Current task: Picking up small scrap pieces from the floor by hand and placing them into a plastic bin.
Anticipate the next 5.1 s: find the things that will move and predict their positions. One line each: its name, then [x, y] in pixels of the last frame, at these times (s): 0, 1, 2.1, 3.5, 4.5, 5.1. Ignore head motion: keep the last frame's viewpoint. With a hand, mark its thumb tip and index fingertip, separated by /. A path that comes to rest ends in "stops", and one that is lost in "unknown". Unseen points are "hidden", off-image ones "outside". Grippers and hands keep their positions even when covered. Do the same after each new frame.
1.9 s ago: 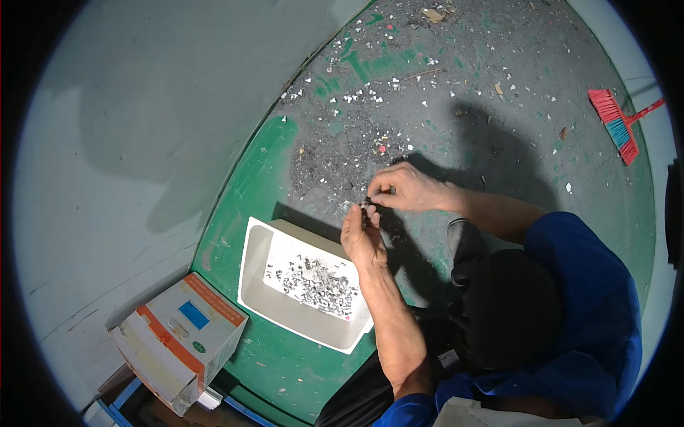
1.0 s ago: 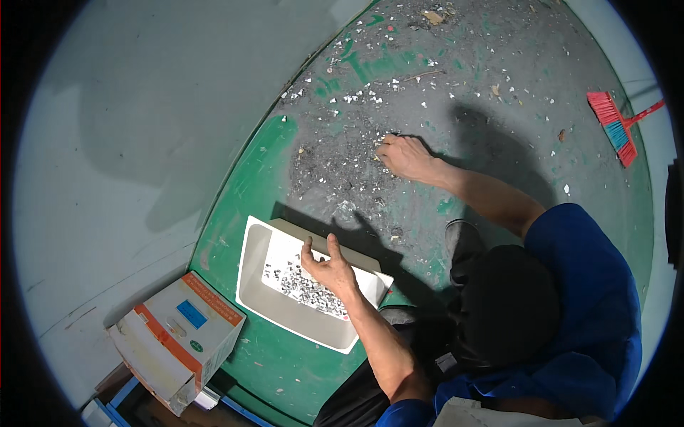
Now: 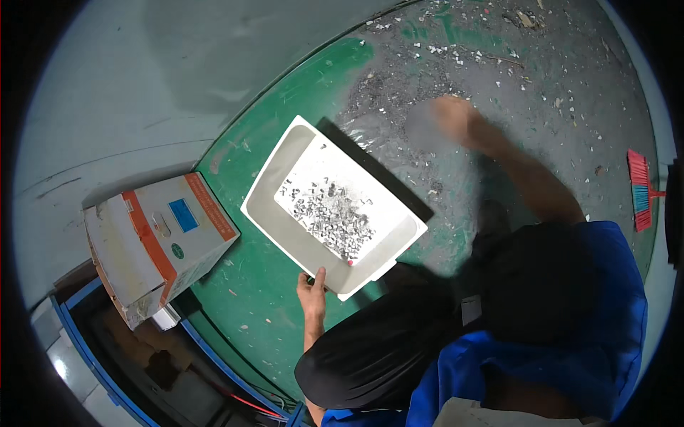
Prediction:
white plastic bin: [329, 209] [324, 188] [319, 172] [324, 168] stops
left hand: [319, 270]/[313, 272] [310, 249]/[309, 253] [316, 230]/[303, 234] [316, 227]/[312, 234] stops
right hand: [435, 120]/[429, 111] [471, 114]/[463, 107] [446, 69]/[445, 68] [410, 53]/[408, 52] [412, 62]/[408, 63] [375, 91]/[367, 89]

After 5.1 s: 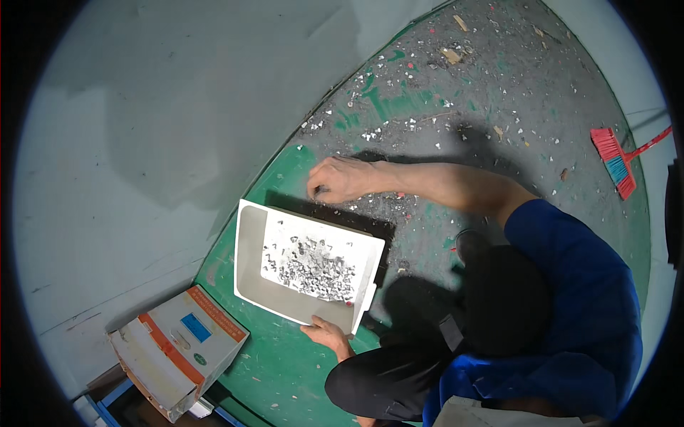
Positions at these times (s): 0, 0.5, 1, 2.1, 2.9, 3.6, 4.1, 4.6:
handful of small metal scraps: [318, 191] hidden hidden [349, 150] hidden hidden hidden hidden
right hand: [326, 201]/[318, 199] [355, 198]/[357, 195] [349, 150]/[338, 147] [354, 155]/[347, 149] [387, 116]/[383, 115] [391, 120]/[389, 119] stops

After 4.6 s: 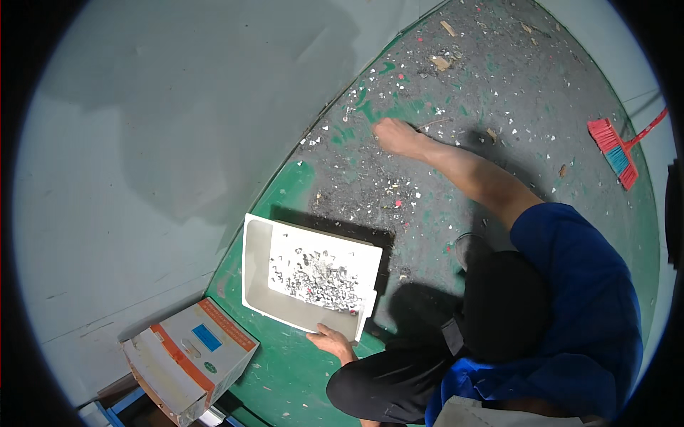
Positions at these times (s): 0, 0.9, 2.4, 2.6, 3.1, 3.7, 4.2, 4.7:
left hand: [317, 324]/[313, 329] [314, 320]/[310, 323] [313, 321]/[306, 322] stops
right hand: [382, 137]/[381, 135] [392, 137]/[392, 137] [408, 144]/[404, 140] [411, 145]/[406, 140] [380, 183]/[366, 178] [416, 147]/[416, 146] [430, 166]/[424, 158] [444, 154]/[439, 151]

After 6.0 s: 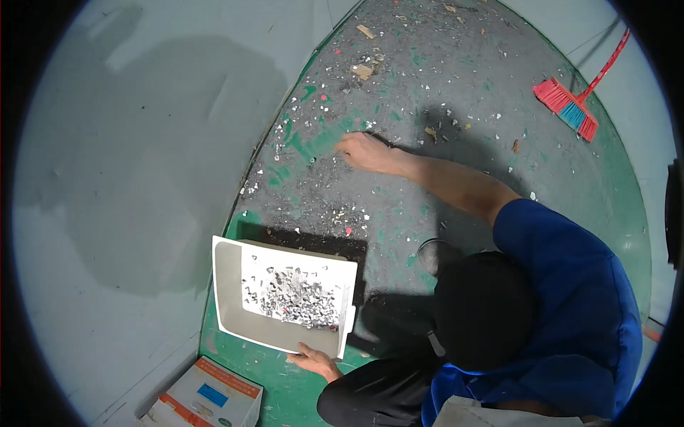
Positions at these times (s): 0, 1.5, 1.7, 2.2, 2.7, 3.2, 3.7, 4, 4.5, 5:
right hand: [349, 154]/[339, 149] [289, 264]/[277, 258] [335, 177]/[327, 172] [367, 147]/[365, 143] [369, 140]/[368, 138] [366, 139]/[363, 135] [382, 146]/[381, 145] [381, 140]/[383, 137] [347, 162]/[339, 155] [380, 120]/[371, 116]

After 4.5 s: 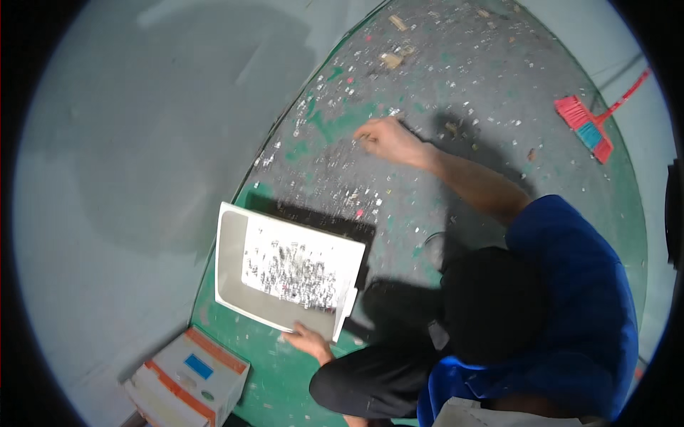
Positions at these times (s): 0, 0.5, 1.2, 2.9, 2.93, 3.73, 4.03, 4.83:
white plastic bin: [289, 271] [287, 269] [291, 270] [280, 273] [279, 273] [278, 271] [274, 271] [289, 264]
handful of small metal scraps: hidden [399, 108] [361, 143] [350, 195] [335, 215] hidden hidden hidden
left hand: [295, 320]/[287, 319] [295, 319]/[287, 320] [295, 319]/[287, 319] [291, 319]/[282, 322] [290, 319]/[282, 323] [293, 317]/[284, 321] [281, 323]/[266, 325] [240, 320]/[226, 314]
right hand: [369, 143]/[362, 136] [404, 110]/[395, 105] [373, 151]/[364, 136] [357, 201]/[349, 193] [342, 219]/[333, 211] [456, 167]/[455, 164] [461, 169]/[460, 165] [428, 213]/[422, 203]

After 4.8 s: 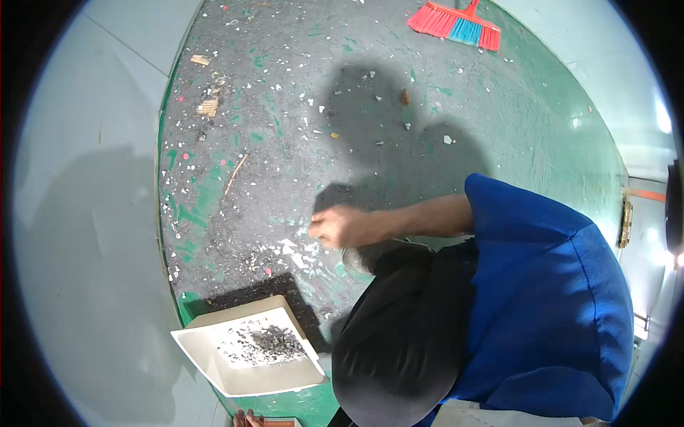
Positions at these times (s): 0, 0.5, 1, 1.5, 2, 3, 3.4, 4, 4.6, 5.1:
left hand: [248, 415]/[239, 414] [264, 390]/[256, 383] [278, 394]/[269, 388] [282, 405]/[276, 397] [306, 398]/[298, 393] [356, 405]/[348, 401] [380, 404]/[373, 402] [392, 397]/[386, 394] [284, 378]/[275, 388] [292, 376]/[276, 385]
right hand: [323, 240]/[312, 234] [352, 228]/[353, 223] [415, 229]/[413, 227] [417, 224]/[414, 220] [339, 246]/[334, 243] [187, 217]/[186, 215] [183, 248]/[180, 246] [187, 267]/[185, 265] [199, 328]/[195, 330] [189, 294]/[190, 291]

